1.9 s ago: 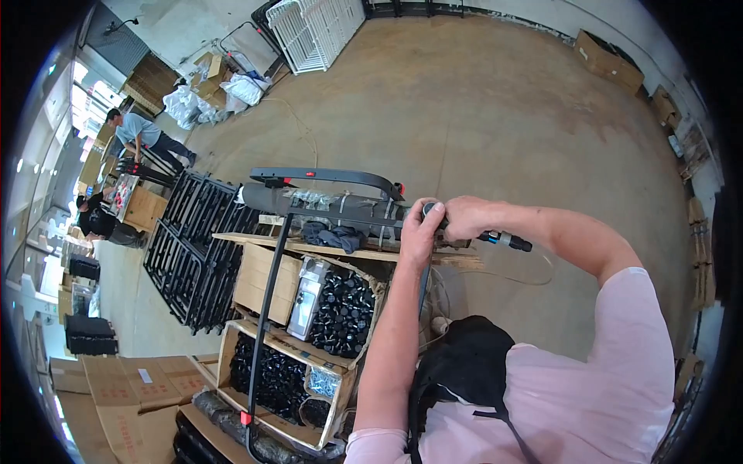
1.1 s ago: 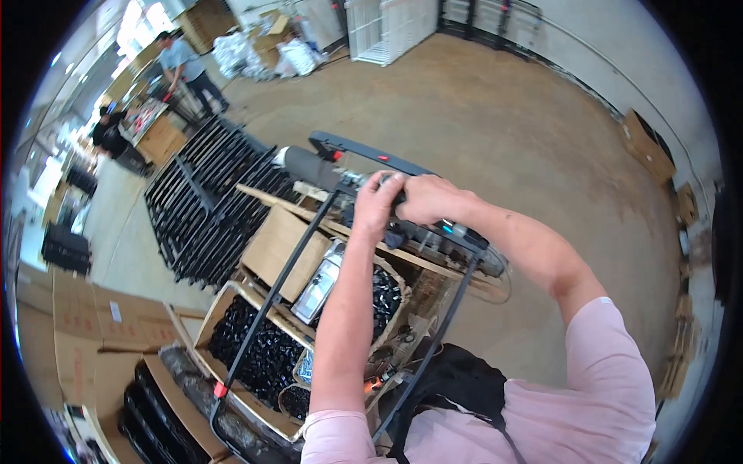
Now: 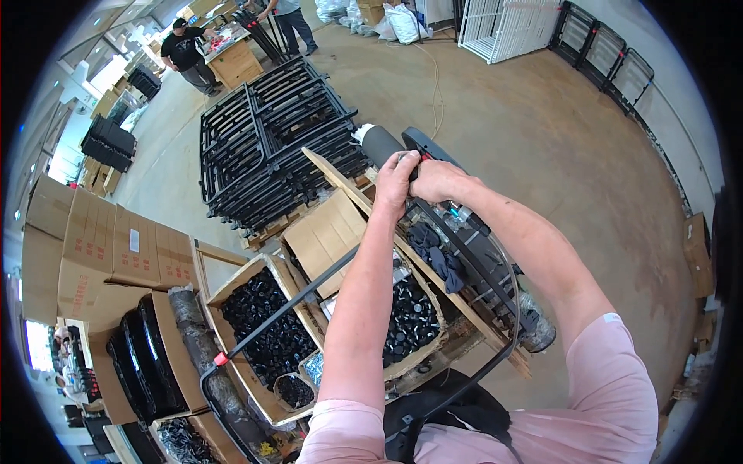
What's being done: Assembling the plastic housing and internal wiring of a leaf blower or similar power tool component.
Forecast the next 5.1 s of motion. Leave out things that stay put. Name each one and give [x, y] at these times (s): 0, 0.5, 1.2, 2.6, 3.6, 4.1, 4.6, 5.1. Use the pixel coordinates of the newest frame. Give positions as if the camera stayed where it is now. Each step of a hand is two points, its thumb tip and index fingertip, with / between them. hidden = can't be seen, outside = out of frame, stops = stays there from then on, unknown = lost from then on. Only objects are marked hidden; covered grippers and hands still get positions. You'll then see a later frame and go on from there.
black pneumatic drill: [423, 183] [431, 179] [317, 347] [264, 384] [261, 385] [263, 386] [271, 388] [271, 385]
left hand: [414, 152]/[418, 155] [418, 146]/[413, 147] [285, 338]/[320, 337] [253, 373]/[259, 377] [253, 373]/[254, 380] [257, 378]/[256, 383] [263, 378]/[259, 383] [262, 374]/[259, 380]
right hand: [420, 190]/[429, 196] [421, 190]/[423, 191] [333, 366]/[317, 333] [277, 402]/[262, 376] [277, 399]/[266, 387] [281, 402]/[269, 388] [288, 402]/[274, 380] [288, 398]/[274, 377]

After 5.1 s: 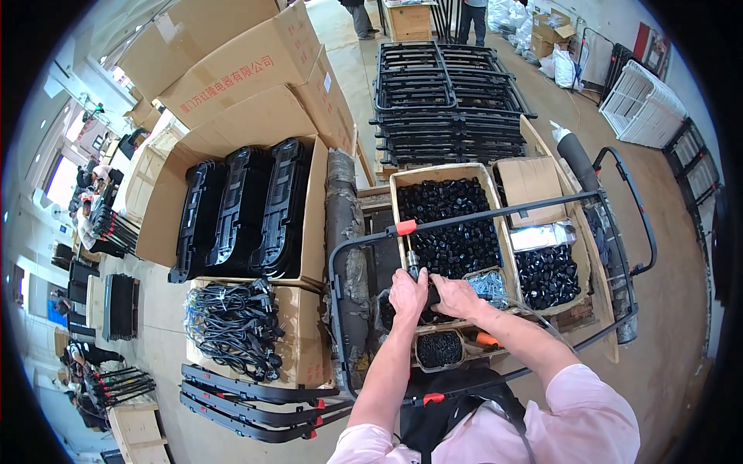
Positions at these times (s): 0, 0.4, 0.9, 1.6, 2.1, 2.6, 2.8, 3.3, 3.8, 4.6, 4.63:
black pneumatic drill: [424, 287] [424, 283] [424, 279] [424, 281] [426, 294] [444, 379] [438, 428] [430, 430] [429, 427] stops
left hand: [425, 270]/[407, 278] [425, 267]/[405, 273] [424, 262]/[404, 268] [427, 266]/[406, 272] [428, 277]/[408, 283] [447, 368]/[435, 367] [441, 423]/[431, 421] [430, 417]/[423, 419] [430, 413]/[421, 414] stops
right hand: [434, 308]/[434, 278] [433, 305]/[434, 274] [433, 300]/[432, 270] [435, 304]/[432, 282] [437, 315]/[434, 291] [458, 403]/[454, 376] [455, 445]/[447, 425] [440, 446]/[439, 424] [438, 442]/[440, 418] [436, 442]/[436, 430] [436, 443]/[436, 430]

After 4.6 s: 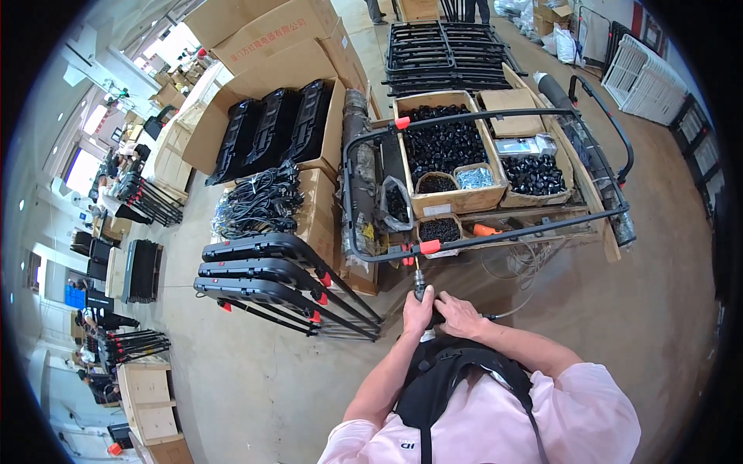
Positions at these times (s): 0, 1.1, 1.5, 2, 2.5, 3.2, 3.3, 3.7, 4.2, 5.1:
black pneumatic drill: [428, 305] [444, 304] [445, 300] [445, 298] [445, 304] [539, 264] [551, 249] [559, 222] [566, 221] [566, 221]
black threaded knob: hidden hidden hidden hidden hidden hidden hidden hidden [514, 179] [561, 110]
left hand: [430, 287]/[422, 297] [445, 286]/[437, 298] [445, 283]/[436, 294] [446, 282]/[437, 293] [448, 291]/[442, 301] [508, 263]/[507, 262] [520, 234]/[518, 232] [515, 201]/[512, 195] [522, 181]/[519, 180] [563, 109]/[558, 105]
right hand: [440, 325]/[440, 307] [455, 326]/[456, 299] [456, 322]/[455, 291] [455, 321]/[454, 303] [458, 325]/[456, 309] [531, 286]/[542, 271] [544, 267]/[555, 255] [554, 240]/[563, 229] [579, 246]/[578, 246] [556, 188]/[554, 183]

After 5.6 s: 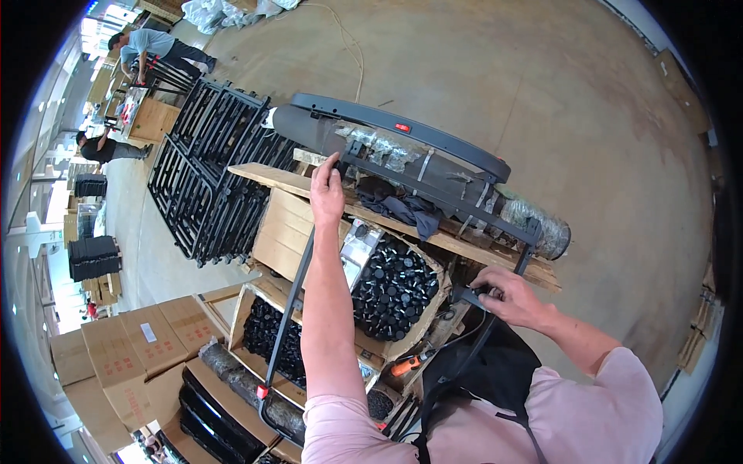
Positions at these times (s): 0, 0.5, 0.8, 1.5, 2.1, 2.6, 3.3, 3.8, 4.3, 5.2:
black threaded knob: [490, 291] [531, 259] [538, 254] [538, 251] [539, 251] [537, 239] [539, 250] [536, 248] [539, 237] [538, 245]
right hand: [484, 301]/[477, 286] [532, 272]/[531, 253] [541, 267]/[540, 248] [534, 260]/[540, 245] [535, 262]/[545, 248] [530, 250]/[544, 239] [552, 261]/[555, 251] [542, 255]/[547, 247] [531, 251]/[555, 250] [551, 262]/[556, 252]

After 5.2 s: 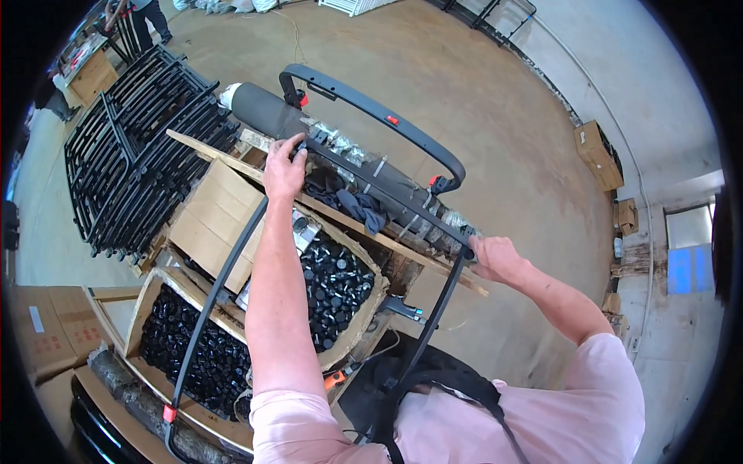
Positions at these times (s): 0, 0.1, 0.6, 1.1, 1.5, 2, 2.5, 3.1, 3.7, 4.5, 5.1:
left hand: [303, 155]/[301, 138] [301, 155]/[298, 135] [265, 155]/[242, 141] [245, 155]/[227, 153] [312, 153]/[295, 158] [251, 221]/[241, 220] outside outside unknown
right hand: [482, 266]/[485, 258] [479, 264]/[485, 256] [465, 258]/[482, 260] [462, 258]/[477, 261] [466, 258]/[475, 250] [464, 245]/[470, 233] [423, 270]/[426, 255] [403, 361]/[405, 340] [343, 418]/[340, 401] [164, 452]/outside [196, 386]/[206, 406]

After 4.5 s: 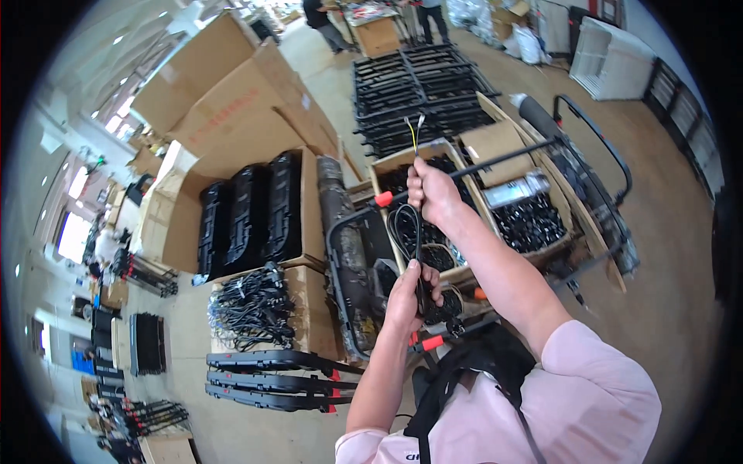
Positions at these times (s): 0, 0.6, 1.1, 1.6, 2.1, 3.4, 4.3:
black power cord with colored leads: [416, 255] [472, 281] [552, 320] [532, 358] [486, 383] [415, 380] [405, 380]
left hand: [411, 261]/[426, 279] [473, 307]/[477, 328] [430, 339]/[430, 328] [489, 343]/[505, 337] [457, 371]/[468, 369] [399, 361]/[408, 359] [381, 377]/[383, 374]
right hand: [419, 157]/[413, 173] [512, 124]/[506, 134] [552, 268]/[559, 302] [532, 349]/[549, 364] [488, 379]/[505, 387] [420, 380]/[427, 376] [404, 376]/[414, 380]

